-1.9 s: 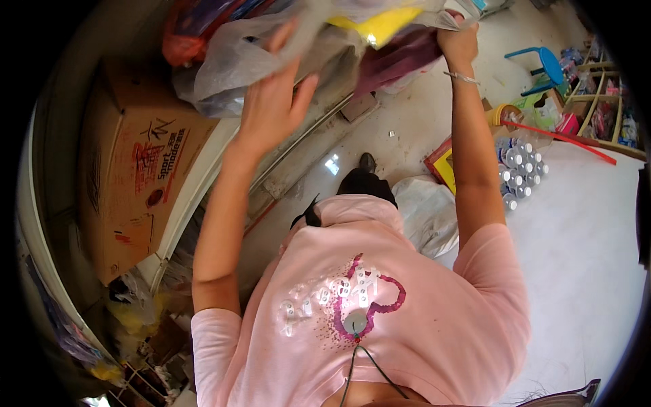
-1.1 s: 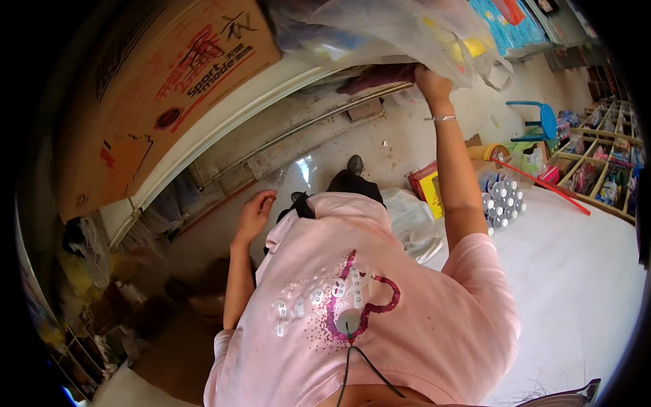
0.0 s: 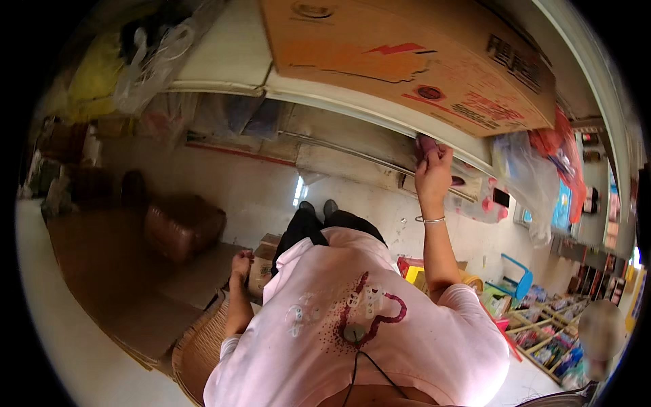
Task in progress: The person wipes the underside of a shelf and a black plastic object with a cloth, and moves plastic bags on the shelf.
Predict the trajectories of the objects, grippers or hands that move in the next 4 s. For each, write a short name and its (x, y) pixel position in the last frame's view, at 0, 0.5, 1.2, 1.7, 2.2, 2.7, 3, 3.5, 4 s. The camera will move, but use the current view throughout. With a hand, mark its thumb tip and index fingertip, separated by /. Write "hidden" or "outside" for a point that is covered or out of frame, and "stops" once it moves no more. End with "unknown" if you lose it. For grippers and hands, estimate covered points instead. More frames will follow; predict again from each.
purple cloth: (425, 147) (266, 135) (274, 132) (207, 153) (211, 66) (238, 51) (238, 75) (225, 23) outside
left hand: (249, 251)/(252, 252) (237, 237)/(241, 236) (228, 179)/(217, 160) (187, 131)/(195, 123) (257, 66)/(260, 47) (279, 13)/(280, 4) (238, 19)/(243, 10) outside outside
right hand: (426, 158)/(424, 143) (289, 115)/(288, 110) (241, 135)/(245, 129) (293, 130)/(287, 125) (340, 92)/(340, 91) (338, 99)/(340, 94) (338, 97)/(339, 95) (340, 96)/(339, 94) (344, 99)/(346, 98)

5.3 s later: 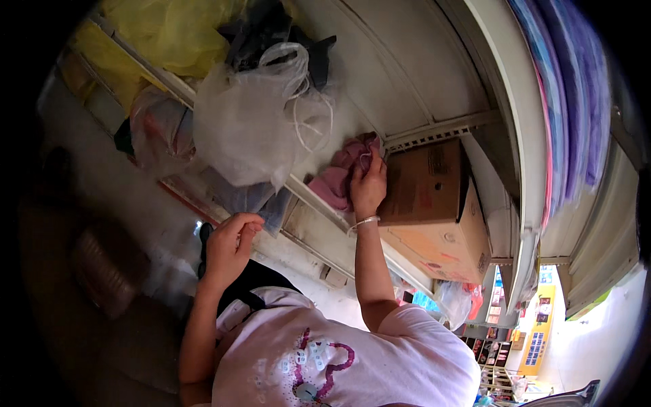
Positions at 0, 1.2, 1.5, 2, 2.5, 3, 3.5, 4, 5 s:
purple cloth: (341, 175) (386, 52) outside outside outside outside (373, 82) (353, 124) (348, 106)
left hand: (252, 225)/(258, 222) (170, 192)/(174, 188) (160, 183)/(164, 183) (122, 187)/(125, 184) (116, 184)/(119, 181) (146, 227)/(149, 224) (173, 241)/(176, 237) (134, 253)/(138, 250) (192, 207)/(168, 146)
right hand: (357, 162)/(373, 146) (408, 5)/outside outside unknown

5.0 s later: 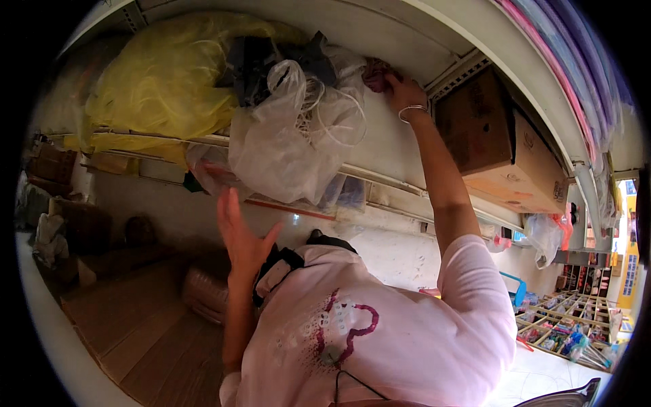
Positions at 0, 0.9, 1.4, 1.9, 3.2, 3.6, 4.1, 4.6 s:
purple cloth: (376, 74) (421, 222) (419, 234) (452, 191) (397, 223) (402, 238) (462, 220) (455, 205)
black plastic mousetrap: (310, 61) (307, 59) (332, 49) hidden (424, 183) (425, 199) (387, 173) (400, 179)
left hand: (276, 223)/(235, 191) (298, 62)/(297, 31) (315, 67)/(320, 15) (388, 191)/(410, 145) (411, 180)/(425, 155) (404, 228)/(445, 170) (390, 205)/(390, 142) (400, 205)/(405, 150)
right hand: (387, 92)/(386, 78) (454, 233)/(453, 217) (449, 249)/(448, 234) (412, 226)/(432, 195) (410, 199)/(425, 179) (437, 209)/(436, 187) (461, 235)/(481, 199) (483, 206)/(482, 192)

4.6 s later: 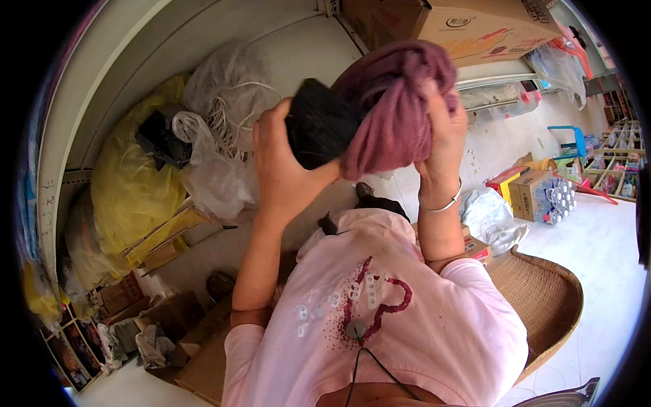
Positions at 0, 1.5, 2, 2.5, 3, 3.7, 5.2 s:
purple cloth: (395, 107) (379, 156) (350, 121) (324, 139) (363, 143) (375, 153) (339, 112)
black plastic mousetrap: (320, 124) (354, 108) (307, 108) (266, 93) (294, 104) (278, 89) (307, 138)
left hand: (336, 149)/(293, 100) (343, 147)/(291, 83) (291, 101)/(290, 89) (225, 91)/(232, 84) (292, 121)/(266, 80) (291, 119)/(232, 82) (302, 164)/(286, 116)
right hand: (427, 84)/(420, 68) (388, 115)/(376, 98) (353, 145)/(357, 111) (331, 190)/(318, 172) (375, 132)/(367, 112) (406, 127)/(397, 113) (354, 131)/(332, 124)

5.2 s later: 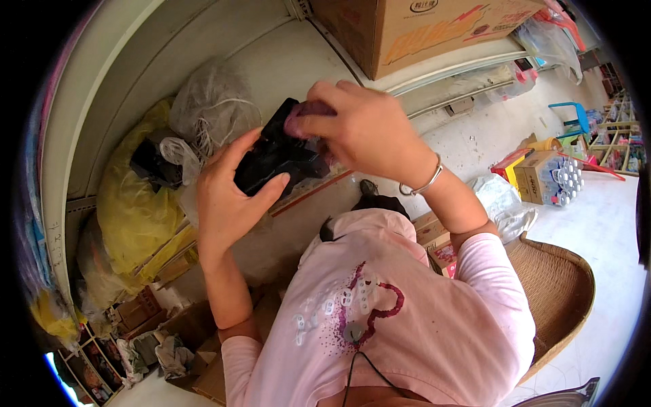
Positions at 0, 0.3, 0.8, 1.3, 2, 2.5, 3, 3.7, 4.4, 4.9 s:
purple cloth: (308, 122) (318, 136) (301, 142) (318, 111) (313, 183) (299, 135) (378, 159) (356, 163) (360, 163) (312, 165)
black plastic mousetrap: (280, 153) (264, 165) (248, 150) (218, 171) (255, 167) (255, 136) (287, 59) (291, 46) stops
black plastic mousetrap: (153, 163) (153, 163) (153, 163) (153, 163) (153, 163) (153, 163) (153, 163) (153, 163) (134, 188) (268, 142)
left hand: (279, 177)/(258, 133) (265, 187)/(244, 144) (239, 184)/(211, 135) (199, 212)/(182, 162) (245, 217)/(209, 153) (242, 182)/(212, 131) (272, 58)/(272, 63) (155, 170)/(138, 183) (120, 205)/(126, 183) (235, 155)/(237, 128)
right hand: (326, 138)/(302, 135) (338, 108)/(313, 103) (316, 143)/(290, 136) (337, 94)/(309, 76) (318, 174)/(286, 177) (329, 151)/(298, 147) (382, 141)/(368, 126) (368, 148)/(356, 134) (367, 146)/(357, 131) (316, 130)/(303, 102)

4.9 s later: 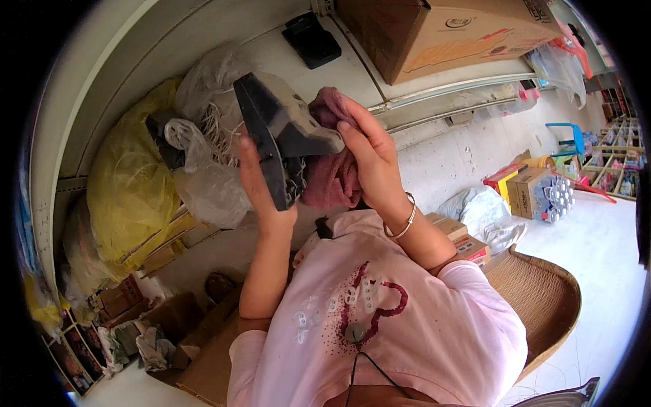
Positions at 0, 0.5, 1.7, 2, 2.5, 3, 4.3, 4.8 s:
purple cloth: (331, 163) (324, 146) (393, 99) (379, 177) (450, 205) (481, 180) (508, 185) (492, 176)
black plastic mousetrap: (282, 134) (274, 150) (338, 161) (317, 192) (379, 134) (443, 114) (446, 146) (441, 117)
left hand: (251, 144)/(253, 116) (237, 171)/(277, 142) (355, 211)/(329, 133) (350, 222)/(349, 171) (399, 177)/(383, 124) (464, 164)/(448, 117) (453, 148)/(458, 132) (440, 146)/(428, 104)
right hand: (339, 128)/(328, 98) (334, 175)/(299, 171) (419, 91)/(390, 74) (384, 151)/(384, 120) (424, 178)/(463, 112) (478, 184)/(499, 120) (488, 181)/(505, 147) (502, 150)/(483, 122)

